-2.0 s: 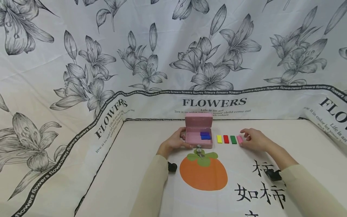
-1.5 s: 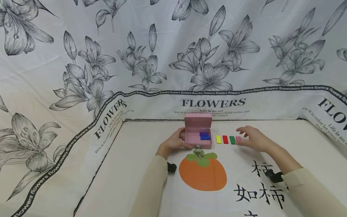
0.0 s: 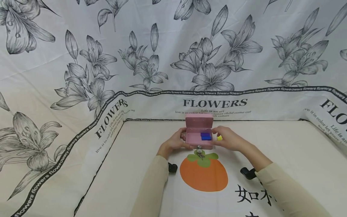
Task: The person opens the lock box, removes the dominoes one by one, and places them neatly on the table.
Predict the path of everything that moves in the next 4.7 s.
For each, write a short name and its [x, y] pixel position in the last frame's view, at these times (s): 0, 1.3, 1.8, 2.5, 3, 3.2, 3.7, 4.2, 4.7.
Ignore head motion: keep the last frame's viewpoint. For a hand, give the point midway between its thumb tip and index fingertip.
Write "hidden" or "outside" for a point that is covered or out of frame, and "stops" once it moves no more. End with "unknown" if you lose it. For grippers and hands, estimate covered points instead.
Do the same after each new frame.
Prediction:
blue domino: [206, 138] [205, 138] [205, 138] [204, 139] [203, 139] [202, 140] [199, 139] stops
right hand: [215, 137] [211, 140] [211, 140] [210, 140] [211, 141] [210, 141] [206, 141] [203, 141] [202, 140]

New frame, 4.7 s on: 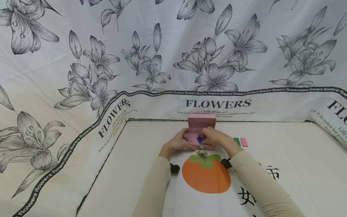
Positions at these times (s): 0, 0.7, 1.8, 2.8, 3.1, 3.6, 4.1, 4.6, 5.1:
blue domino: [200, 140] [200, 136] [213, 136] [238, 138] [244, 139] [251, 140] stops
right hand: [204, 141] [203, 138] [217, 136] [241, 140] [246, 140] [253, 141] [254, 142] stops

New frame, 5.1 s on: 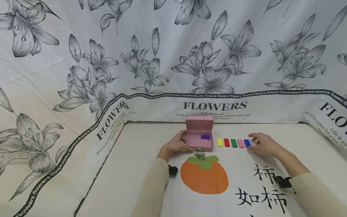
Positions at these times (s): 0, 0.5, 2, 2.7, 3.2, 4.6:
right hand: [252, 142] [241, 139] [209, 138] [206, 138] [206, 138] [208, 142]

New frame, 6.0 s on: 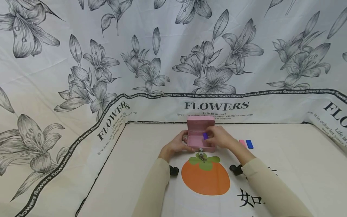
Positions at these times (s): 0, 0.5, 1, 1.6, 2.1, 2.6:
purple domino: [205, 136] [209, 135] [219, 136] [233, 136] [250, 139] [257, 142]
right hand: [210, 137] [213, 136] [222, 137] [237, 139] [253, 141] [260, 143]

